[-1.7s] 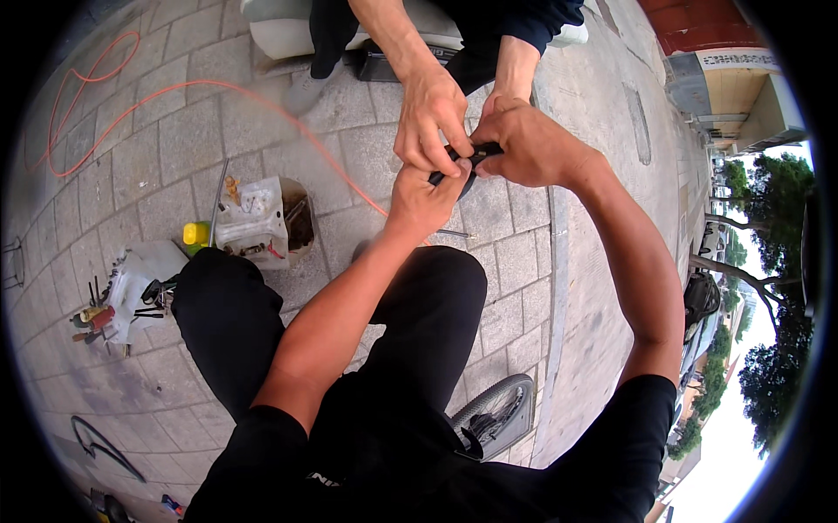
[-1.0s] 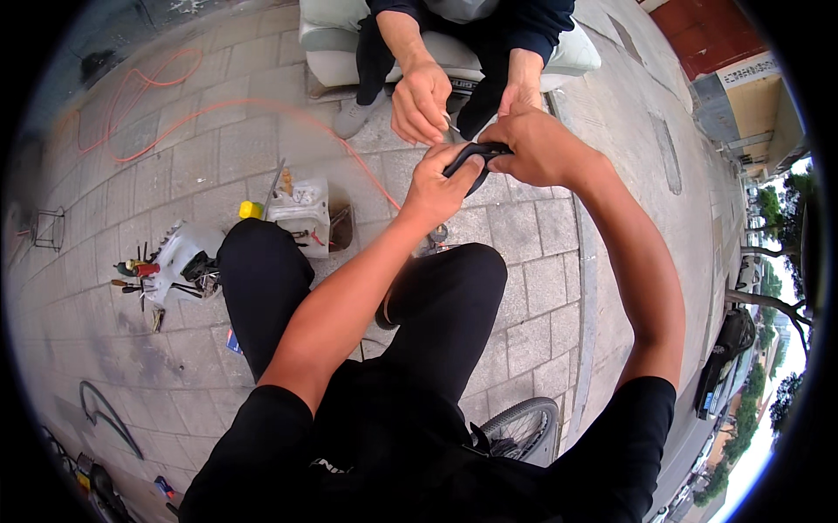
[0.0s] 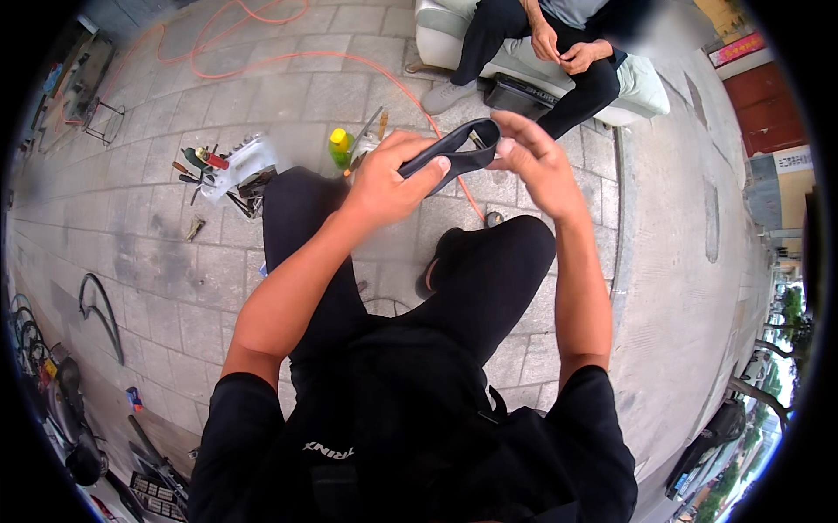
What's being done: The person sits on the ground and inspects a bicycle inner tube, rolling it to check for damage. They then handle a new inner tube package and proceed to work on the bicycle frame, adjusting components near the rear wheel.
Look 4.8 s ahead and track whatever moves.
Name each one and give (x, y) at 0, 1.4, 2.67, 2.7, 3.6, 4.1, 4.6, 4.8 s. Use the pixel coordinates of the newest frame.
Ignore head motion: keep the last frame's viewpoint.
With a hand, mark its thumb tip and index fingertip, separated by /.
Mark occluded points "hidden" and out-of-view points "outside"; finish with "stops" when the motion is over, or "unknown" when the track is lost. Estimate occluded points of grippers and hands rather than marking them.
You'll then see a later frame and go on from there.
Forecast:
black rubber inner tube: (458, 146) (558, 235) (519, 195) (519, 189) (517, 205) (514, 228) (514, 215) (521, 213)
left hand: (444, 166)/(442, 151) (434, 184)/(443, 155) (516, 228)/(522, 209) (516, 229)/(523, 207) (498, 261)/(501, 238) (502, 256)/(509, 234) (506, 240)/(498, 204) (511, 262)/(496, 189)
right hand: (500, 146)/(492, 125) (637, 225)/(650, 183) (540, 197)/(542, 166) (544, 187)/(540, 162) (551, 152)/(538, 171) (506, 206)/(485, 200) (520, 231)/(526, 192) (544, 210)/(548, 182)

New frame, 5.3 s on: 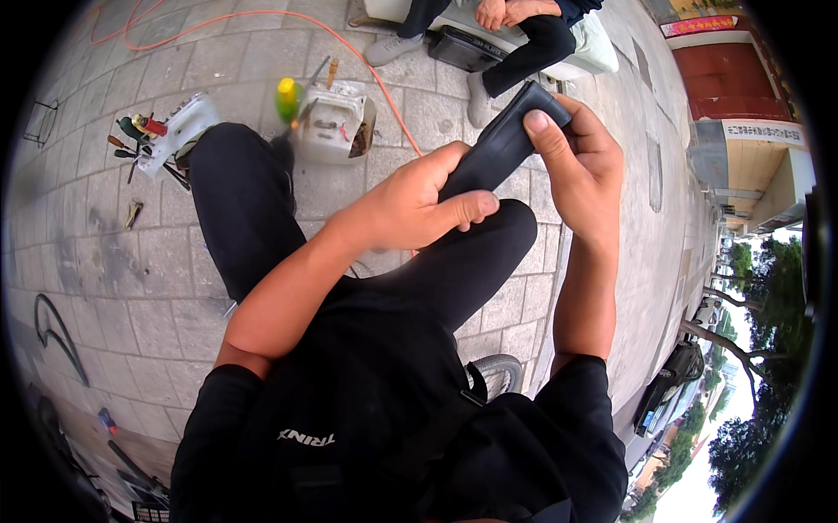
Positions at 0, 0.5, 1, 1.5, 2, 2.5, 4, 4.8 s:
black rubber inner tube: (508, 141) (497, 162) (480, 179) (484, 162) (491, 166) (483, 176) (483, 189) (452, 201)
left hand: (491, 194)/(490, 182) (466, 195)/(466, 186) (464, 191)/(469, 135) (470, 179)/(462, 154) (476, 204)/(483, 163) (471, 226)/(476, 165) (455, 232)/(451, 198) (430, 223)/(433, 196)
right hand: (535, 114)/(533, 100) (536, 126)/(507, 118) (497, 152)/(470, 146) (510, 168)/(507, 139) (498, 165)/(504, 126) (515, 156)/(509, 125) (508, 164)/(507, 145) (480, 154)/(443, 169)

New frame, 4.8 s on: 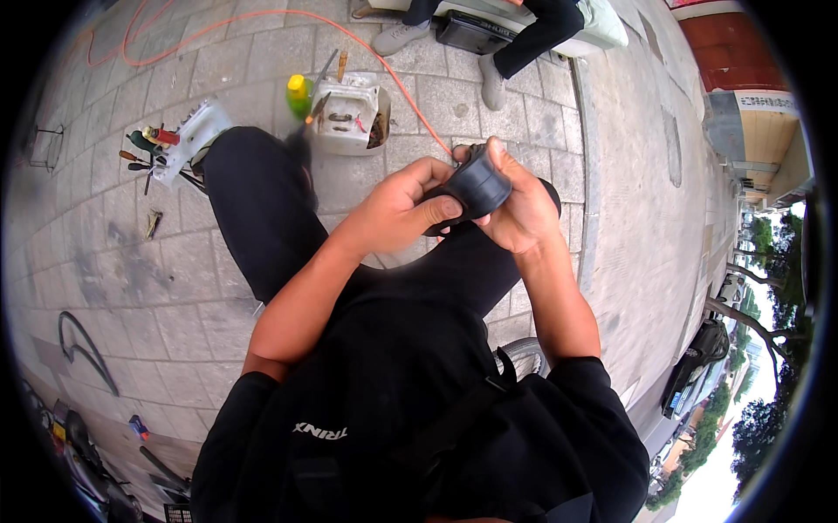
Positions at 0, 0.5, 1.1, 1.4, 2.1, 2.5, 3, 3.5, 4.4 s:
black rubber inner tube: (477, 186) (471, 178) (481, 178) (481, 177) (473, 181) (455, 162) (460, 157) (468, 173) (441, 156)
left hand: (456, 209)/(457, 182) (465, 195)/(462, 159) (471, 226)/(461, 155) (475, 222)/(464, 162) (467, 199)/(464, 153) (461, 151)/(448, 156) (473, 193)/(451, 146) (454, 205)/(456, 153) (445, 126)/(439, 127)
right hand: (501, 136)/(464, 154) (483, 162)/(466, 156) (498, 147)/(505, 140) (500, 141)/(503, 132) (487, 142)/(443, 150) (484, 130)/(470, 125) (465, 138)/(474, 116) (498, 127)/(465, 130) (464, 109)/(445, 122)

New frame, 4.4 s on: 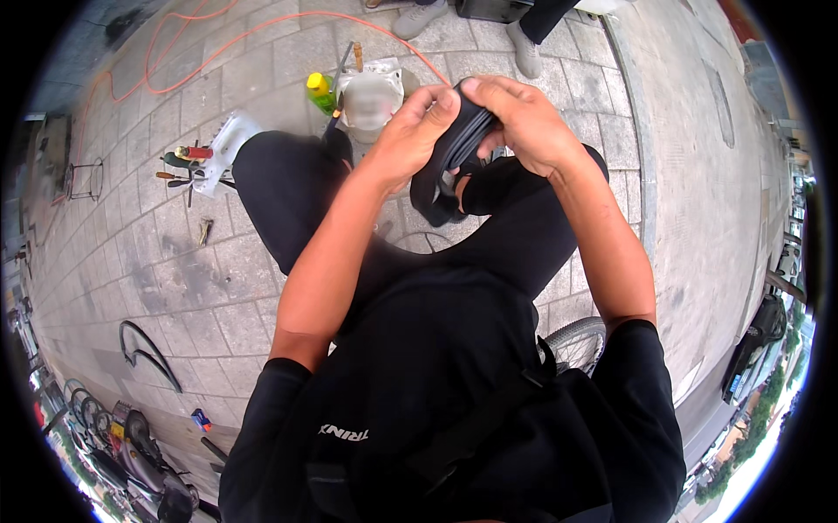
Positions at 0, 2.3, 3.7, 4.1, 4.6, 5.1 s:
black rubber inner tube: (461, 131) (459, 83) (369, 313) (397, 166) (425, 149) (432, 138)
blue and orange cardboard box: hidden (271, 225) (298, 174) (311, 174) (366, 173) (373, 158)
left hand: (454, 99)/(458, 101) (250, 204)/(251, 200) (299, 208)/(250, 151) (318, 205)/(299, 132) (401, 215)/(371, 118) (334, 149)/(348, 120)
right hand: (474, 78)/(461, 95) (444, 99)/(476, 67) (408, 327)/(343, 264) (436, 182)/(408, 123) (434, 193)/(412, 111) (463, 177)/(435, 98)

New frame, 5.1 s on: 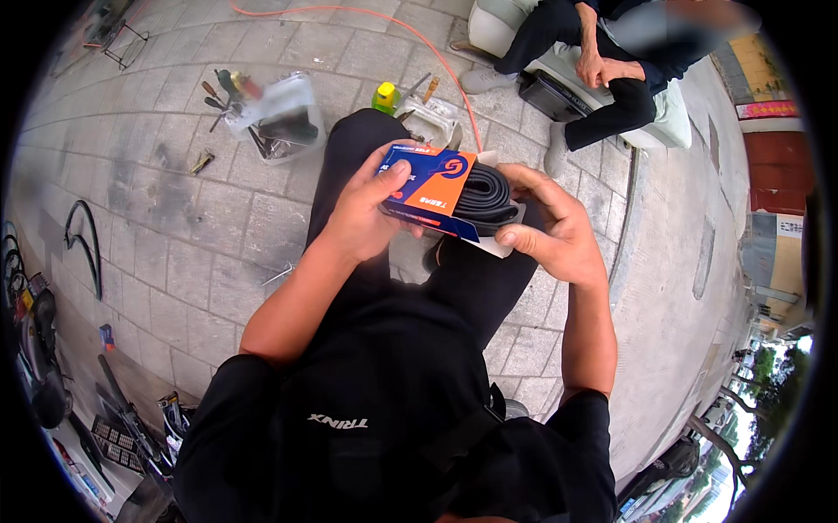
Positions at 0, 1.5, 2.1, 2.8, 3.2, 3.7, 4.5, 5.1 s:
blue and orange cardboard box: (429, 190) (457, 200) (463, 208) (463, 208) (460, 206) (441, 217) (273, 178) (296, 140)
left hand: (401, 164)/(418, 145) (444, 200)/(427, 160) (457, 216)/(430, 168) (460, 217)/(432, 169) (453, 211)/(423, 171) (433, 228)/(393, 185) (272, 177)/(259, 180) (305, 192)/(297, 196)
right hand: (498, 241)/(503, 170) (551, 197)/(540, 152) (535, 184)/(507, 158) (530, 191)/(510, 166) (526, 203)/(502, 174) (484, 222)/(497, 178) (478, 175)/(469, 177) (456, 181)/(450, 181)

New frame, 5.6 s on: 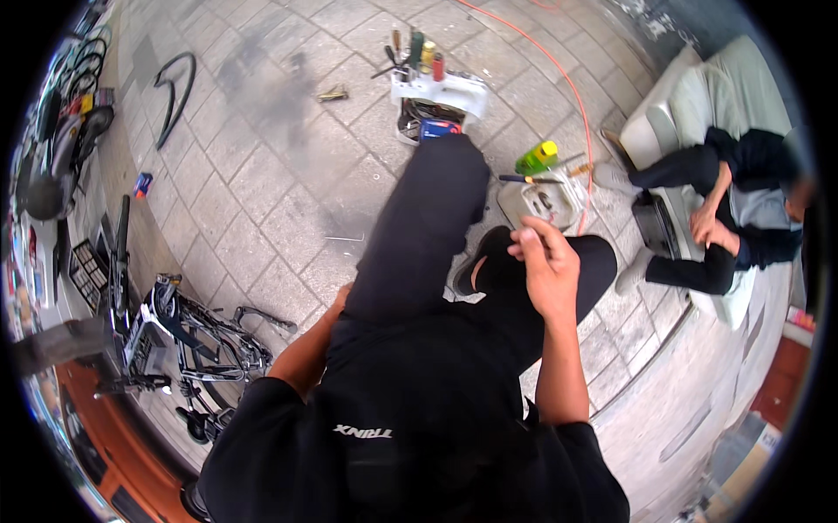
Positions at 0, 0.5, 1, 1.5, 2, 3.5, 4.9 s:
left hand: (359, 278)/(363, 280) (253, 231)/(253, 225) (307, 316)/(306, 309) (272, 387)/(260, 387) (262, 413)/(249, 407) (233, 400)/(218, 397) (213, 346)/(194, 340)
right hand: (527, 232)/(523, 218) (476, 237)/(473, 226) (388, 255)/(387, 243) (373, 306)/(364, 291) (358, 312)/(365, 301) (368, 263)/(370, 256) (416, 324)/(419, 317)

